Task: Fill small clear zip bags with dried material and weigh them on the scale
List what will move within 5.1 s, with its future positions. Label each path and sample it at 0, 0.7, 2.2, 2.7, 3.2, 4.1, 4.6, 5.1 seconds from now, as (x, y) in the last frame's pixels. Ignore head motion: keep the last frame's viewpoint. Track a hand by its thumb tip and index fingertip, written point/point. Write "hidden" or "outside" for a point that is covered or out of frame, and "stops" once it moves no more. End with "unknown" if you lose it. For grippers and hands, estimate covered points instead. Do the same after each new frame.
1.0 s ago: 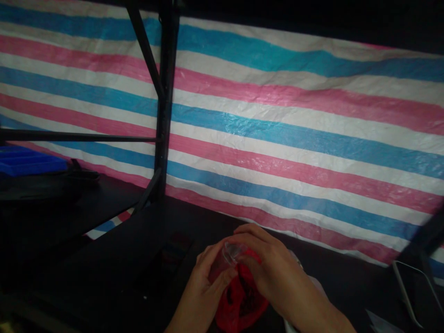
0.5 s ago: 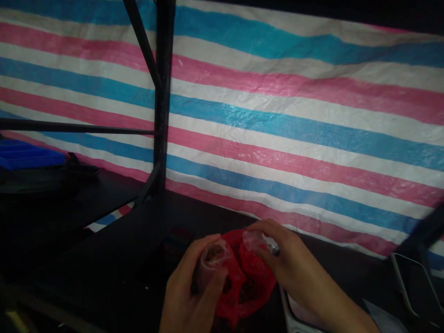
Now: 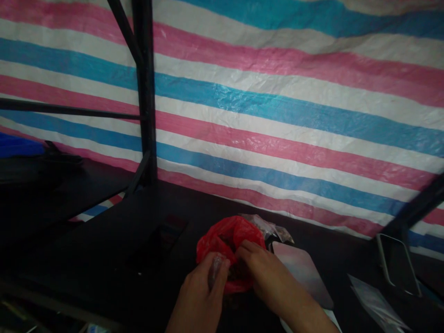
red plastic bag of dried material: (228, 248) (228, 248) (214, 245) (219, 247) (219, 247) (219, 247) (219, 247) (223, 247)
small clear plastic scoop cup: (241, 242) (233, 261) hidden (225, 242) (236, 236) (231, 234) (230, 248) (233, 242)
small clear zip bag: (217, 269) (197, 256) (196, 236) (185, 240) (221, 245) (194, 232) (202, 258) (194, 254)
left hand: (226, 257)/(229, 270) (201, 230)/(207, 241) (206, 226)/(207, 229) (196, 220)/(194, 221) (221, 250)/(222, 229) (201, 230)/(189, 215) (203, 261)/(201, 240) (211, 253)/(196, 229)
right hand: (256, 270)/(233, 263) (231, 269)/(225, 259) (229, 243)/(216, 235) (221, 248)/(212, 238) (243, 242)/(229, 228) (236, 240)/(224, 231) (245, 255)/(225, 249) (260, 249)/(237, 243)

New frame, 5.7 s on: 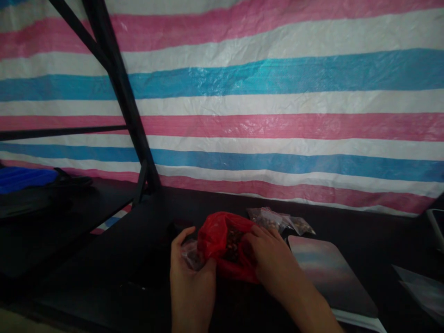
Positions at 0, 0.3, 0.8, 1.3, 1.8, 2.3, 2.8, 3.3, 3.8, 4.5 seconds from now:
red plastic bag of dried material: (228, 246) (231, 249) (233, 249) (236, 249) (234, 245) (231, 247) (231, 249) (234, 252) (234, 246) (234, 246)
small clear plastic scoop cup: (244, 234) (245, 230) (242, 243) (241, 241) (239, 239) (240, 237) (241, 236) (242, 233) (228, 241) (227, 236)
small clear zip bag: (192, 254) (202, 256) (202, 258) (206, 248) (203, 240) (199, 237) (202, 236) (196, 232) (221, 248) (215, 247)
left hand: (215, 251)/(194, 229) (223, 253)/(204, 232) (223, 256)/(205, 233) (225, 251)/(209, 227) (220, 252)/(209, 223) (213, 245)/(206, 221) (215, 247)/(213, 222) (209, 238)/(199, 215) (227, 245)/(227, 227) (220, 245)/(218, 223)
right hand: (262, 254)/(242, 244) (257, 240)/(236, 227) (263, 255)/(244, 244) (254, 254)/(241, 242) (249, 249)/(242, 238) (247, 256)/(234, 243) (246, 247)/(234, 234) (247, 239)/(235, 227) (239, 244)/(213, 231) (235, 238)/(214, 224)

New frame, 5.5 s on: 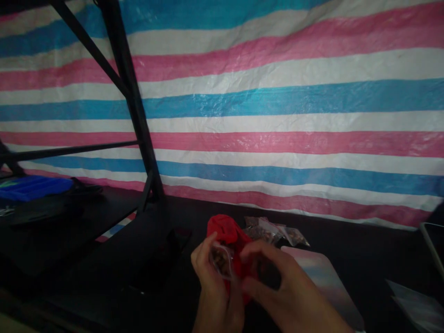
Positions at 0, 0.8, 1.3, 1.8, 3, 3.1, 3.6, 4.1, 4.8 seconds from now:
small clear plastic scoop cup: hidden hidden hidden hidden (237, 257) (236, 255) (238, 246) (239, 247) (240, 238)
small clear zip bag: (221, 262) (269, 264) (208, 268) (200, 275) (230, 268) (231, 268) (229, 268) (225, 268) (224, 262)
left hand: (232, 268)/(215, 236) (266, 248)/(264, 251) (189, 259)/(194, 264) (191, 260)/(200, 264) (226, 259)/(228, 259) (225, 257)/(227, 257) (222, 254)/(225, 249) (220, 254)/(226, 249) (219, 248)/(223, 245)
right hand: (243, 274)/(238, 263) (282, 248)/(274, 251) (233, 257)/(221, 250) (236, 275)/(212, 268) (247, 261)/(222, 247) (247, 259)/(221, 248) (241, 252)/(227, 243) (242, 252)/(229, 239) (238, 246)/(240, 228)

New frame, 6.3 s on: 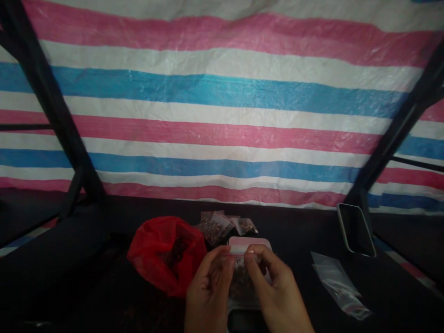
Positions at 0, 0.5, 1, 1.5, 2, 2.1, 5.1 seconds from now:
red plastic bag of dried material: (167, 253) (167, 253) (167, 253) (167, 253) (167, 253) (167, 253) (150, 269)
small clear zip bag: (240, 276) (240, 275) (235, 281) (245, 234) stops
left hand: (231, 254)/(230, 250) (237, 255)/(240, 256) (230, 257)/(237, 268) (199, 253)/(210, 244) (204, 269)/(216, 272) (206, 267)/(218, 272) (139, 261)/(150, 261)
right hand: (242, 252)/(241, 267) (239, 251)/(237, 262) (229, 254)/(229, 267) (272, 236)/(274, 232) (299, 233)/(293, 234) (296, 234)/(290, 236) (194, 271)/(183, 287)

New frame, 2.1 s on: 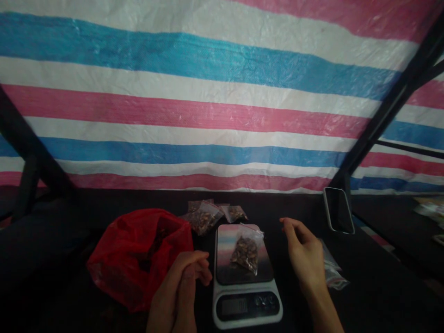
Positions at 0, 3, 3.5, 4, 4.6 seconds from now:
red plastic bag of dried material: (139, 256) (121, 270) (115, 280) (113, 287) (96, 291)
small clear zip bag: hidden (117, 261) (84, 260) (132, 253) (104, 258)
left hand: (190, 260)/(205, 263) (114, 259)/(129, 257) (96, 247)/(97, 233) (129, 258)/(143, 247) (121, 243)/(130, 237)
right hand: (284, 219)/(278, 221) (179, 264)/(167, 280) (136, 267)/(136, 259) unknown

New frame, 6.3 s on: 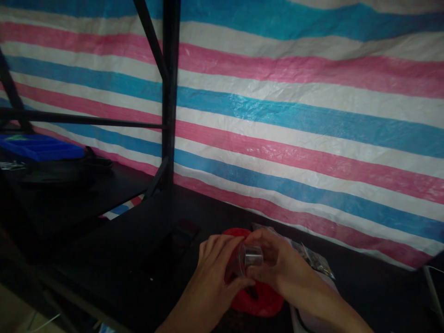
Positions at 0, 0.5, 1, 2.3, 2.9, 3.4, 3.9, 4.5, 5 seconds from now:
red plastic bag of dried material: (251, 282) (251, 282) (251, 282) (253, 272) (250, 277) (248, 280) (252, 281) (250, 289) (250, 289)
small clear plastic scoop cup: (253, 255) (249, 245) (251, 238) hidden hidden hidden (254, 265) (244, 251) (233, 257)
small clear zip bag: (238, 262) (240, 253) (235, 249) (216, 255) (215, 258) (210, 255) (220, 252) (227, 258) (228, 261)
left hand: (245, 273)/(246, 244) (246, 257)/(246, 239) (238, 251)/(238, 238) (236, 264)/(224, 258) (228, 266)/(221, 257) (233, 268)/(221, 254) (234, 256)/(226, 246) (241, 258)/(240, 252) (237, 261)/(240, 252)
right hand: (246, 275)/(245, 250) (253, 249)/(232, 235) (258, 244)/(246, 232) (265, 280)/(248, 259) (269, 283)/(250, 261) (264, 294)/(242, 276) (253, 278)/(246, 262) (245, 257)/(233, 243) (244, 256)/(221, 255)

